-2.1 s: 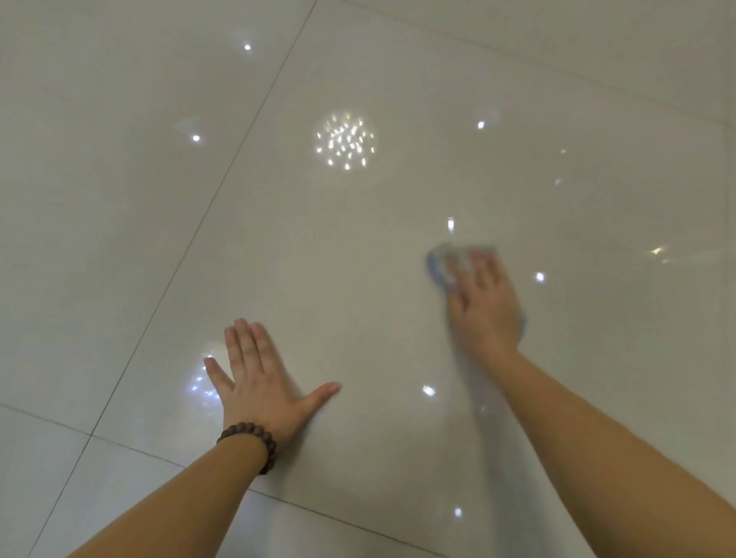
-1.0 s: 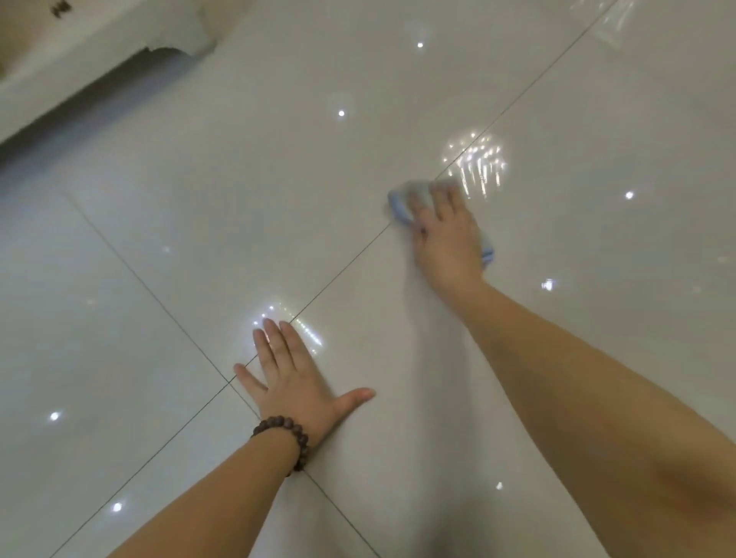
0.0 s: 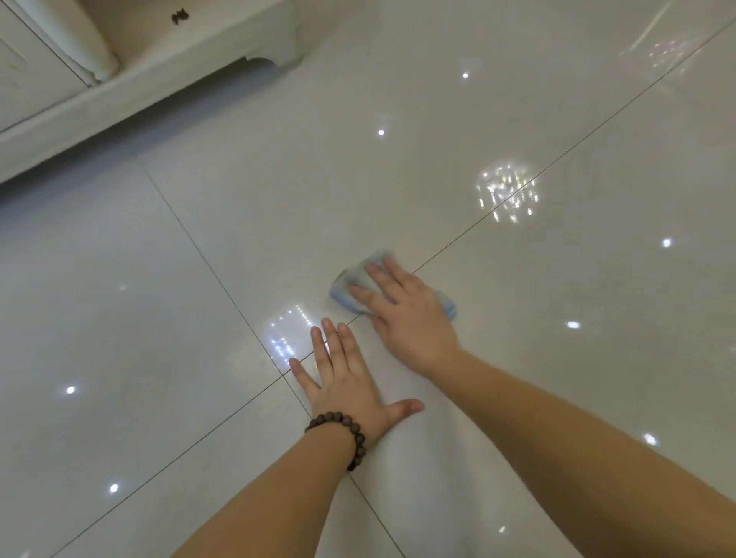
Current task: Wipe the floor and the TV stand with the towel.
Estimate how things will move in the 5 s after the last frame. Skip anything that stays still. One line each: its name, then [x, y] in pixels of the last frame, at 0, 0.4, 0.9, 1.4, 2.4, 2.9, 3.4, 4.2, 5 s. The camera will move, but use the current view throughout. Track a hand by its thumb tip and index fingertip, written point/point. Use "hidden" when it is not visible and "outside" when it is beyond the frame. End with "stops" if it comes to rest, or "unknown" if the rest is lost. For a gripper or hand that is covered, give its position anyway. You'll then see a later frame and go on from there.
gray towel with blue trim: [386, 290] [406, 291] [323, 351] [413, 335] [461, 443] outside [505, 552] outside outside
left hand: [427, 397]/[336, 324] [395, 411]/[318, 333] [338, 491]/[235, 403] [339, 492]/[238, 402] [338, 497]/[244, 398] [325, 518]/[235, 408] outside/[383, 468] outside/[384, 470] outside
right hand: [374, 314]/[354, 287] [389, 313]/[377, 286] [319, 374]/[296, 344] [401, 347]/[387, 310] [437, 446]/[447, 401] outside outside/[497, 511] outside/[590, 547] outside

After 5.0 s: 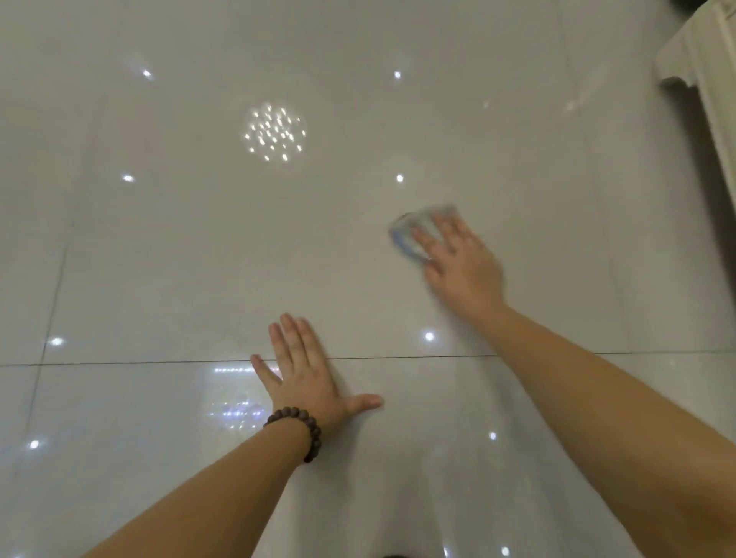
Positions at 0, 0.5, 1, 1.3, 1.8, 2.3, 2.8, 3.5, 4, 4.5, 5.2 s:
gray towel with blue trim: [437, 242] [400, 297] [423, 344] [614, 353] [542, 350] [211, 355] [144, 336] [55, 389] [29, 546] [41, 530] [95, 539]
left hand: [387, 391]/[292, 320] [390, 393]/[296, 318] [387, 396]/[296, 319] [309, 431]/[206, 364] [289, 459]/[188, 392] [147, 484]/[9, 485] [153, 503]/[16, 485] [151, 505]/[12, 488] outside outside outside
right hand: [432, 264]/[422, 230] [392, 322]/[374, 287] [412, 368]/[399, 328] [581, 356]/[611, 332] [517, 364]/[533, 328] [208, 387]/[183, 359] [148, 360]/[121, 340] [59, 417]/[16, 401] outside outside/[7, 533] outside

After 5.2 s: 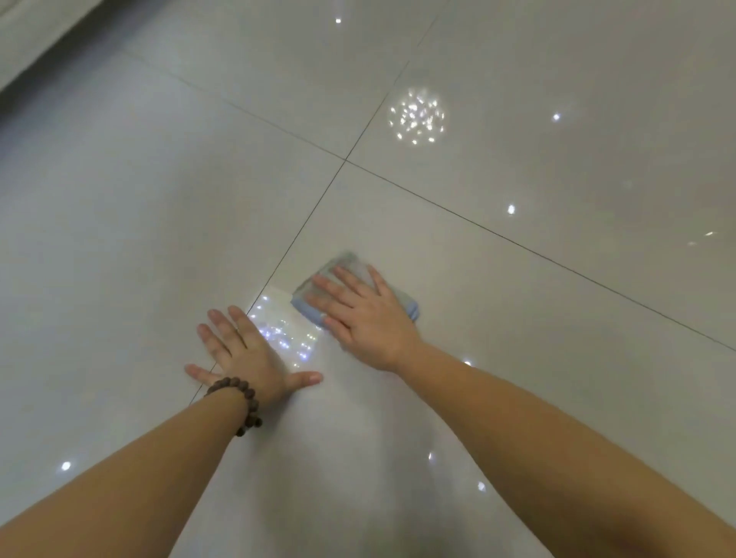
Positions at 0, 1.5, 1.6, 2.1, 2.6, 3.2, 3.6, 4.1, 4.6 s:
gray towel with blue trim: [352, 295] [717, 368] [575, 315] outside outside outside outside outside outside
left hand: [330, 374]/[230, 309] [504, 468]/[459, 342] [505, 467]/[463, 342] [514, 470]/[466, 341] [508, 471]/[470, 345] [494, 466]/[463, 351] [459, 501]/[400, 397] outside/[452, 527] outside/[445, 518]
right hand: [330, 319]/[316, 299] [683, 343]/[709, 323] [551, 316]/[551, 288] outside outside [707, 521]/outside outside/[731, 548] outside/[604, 543] outside

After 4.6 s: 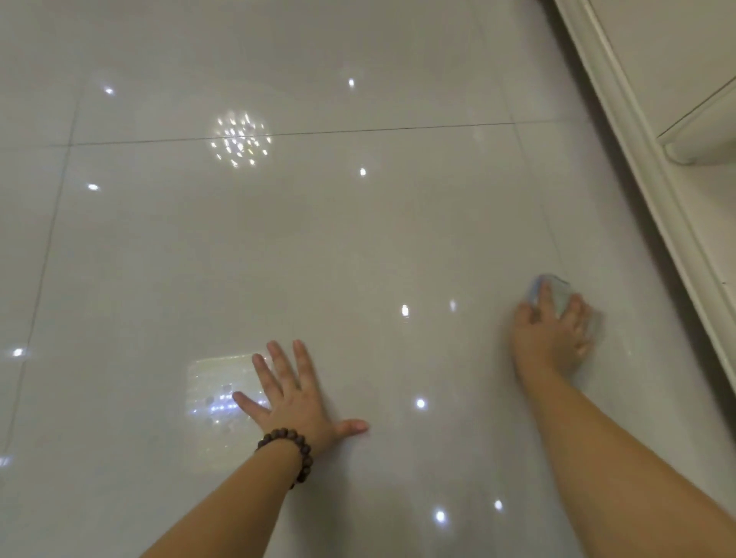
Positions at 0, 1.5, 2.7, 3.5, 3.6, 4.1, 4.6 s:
gray towel with blue trim: [561, 316] [427, 330] [171, 334] [76, 235] [70, 265] [123, 432] [79, 514]
left hand: [372, 419]/[290, 342] [234, 420]/[117, 386] [72, 422]/outside [86, 422]/outside [83, 422]/outside outside outside
right hand: [530, 311]/[550, 290] [392, 323]/[406, 296] [156, 361]/[131, 337] [55, 253]/[43, 229] [50, 287]/[35, 261] [104, 462]/[84, 427] [71, 555]/[27, 542]

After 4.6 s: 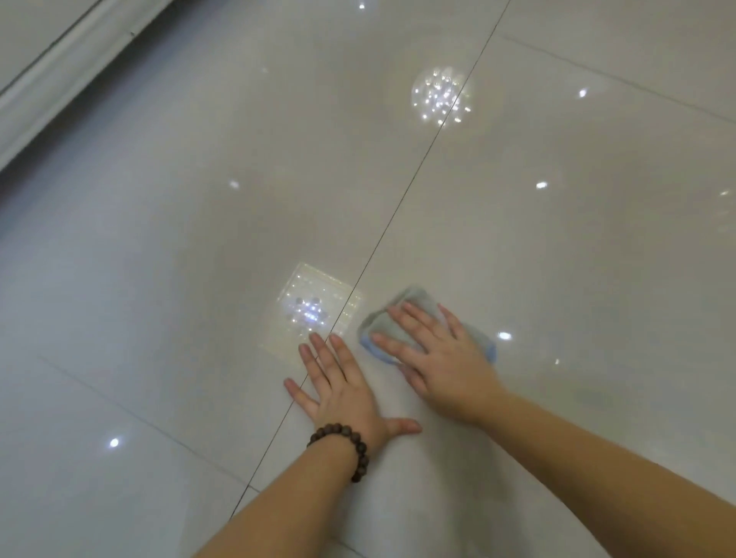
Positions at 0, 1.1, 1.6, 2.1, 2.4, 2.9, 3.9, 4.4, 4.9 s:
gray towel with blue trim: [420, 333] [510, 336] [572, 400] [719, 503] outside outside outside outside outside
left hand: [426, 419]/[325, 336] [425, 424]/[326, 339] [423, 424]/[341, 346] outside/[549, 455] outside/[548, 453] outside/[552, 456] outside/[557, 458] outside/[554, 460] outside/[391, 477]
right hand: [401, 359]/[377, 328] [486, 345]/[477, 308] [546, 402]/[543, 360] [686, 497]/[684, 451] [723, 446]/outside outside outside outside outside/[489, 540]

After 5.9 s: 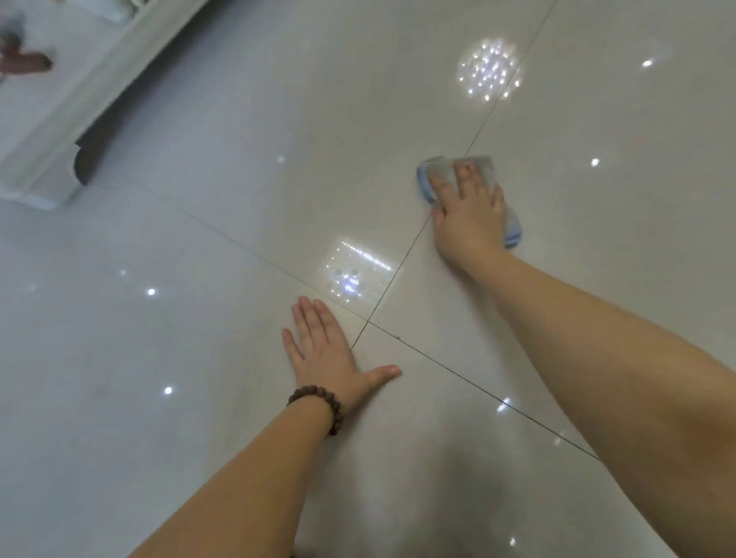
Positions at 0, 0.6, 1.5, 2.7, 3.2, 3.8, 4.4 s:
gray towel with blue trim: [466, 201] [433, 382] [733, 541] outside outside hidden hidden
left hand: [402, 365]/[312, 299] [388, 395]/[315, 305] outside/[653, 442] outside outside unknown
right hand: [436, 210]/[430, 175] [422, 416]/[387, 388] [694, 534]/[698, 489] outside outside unknown

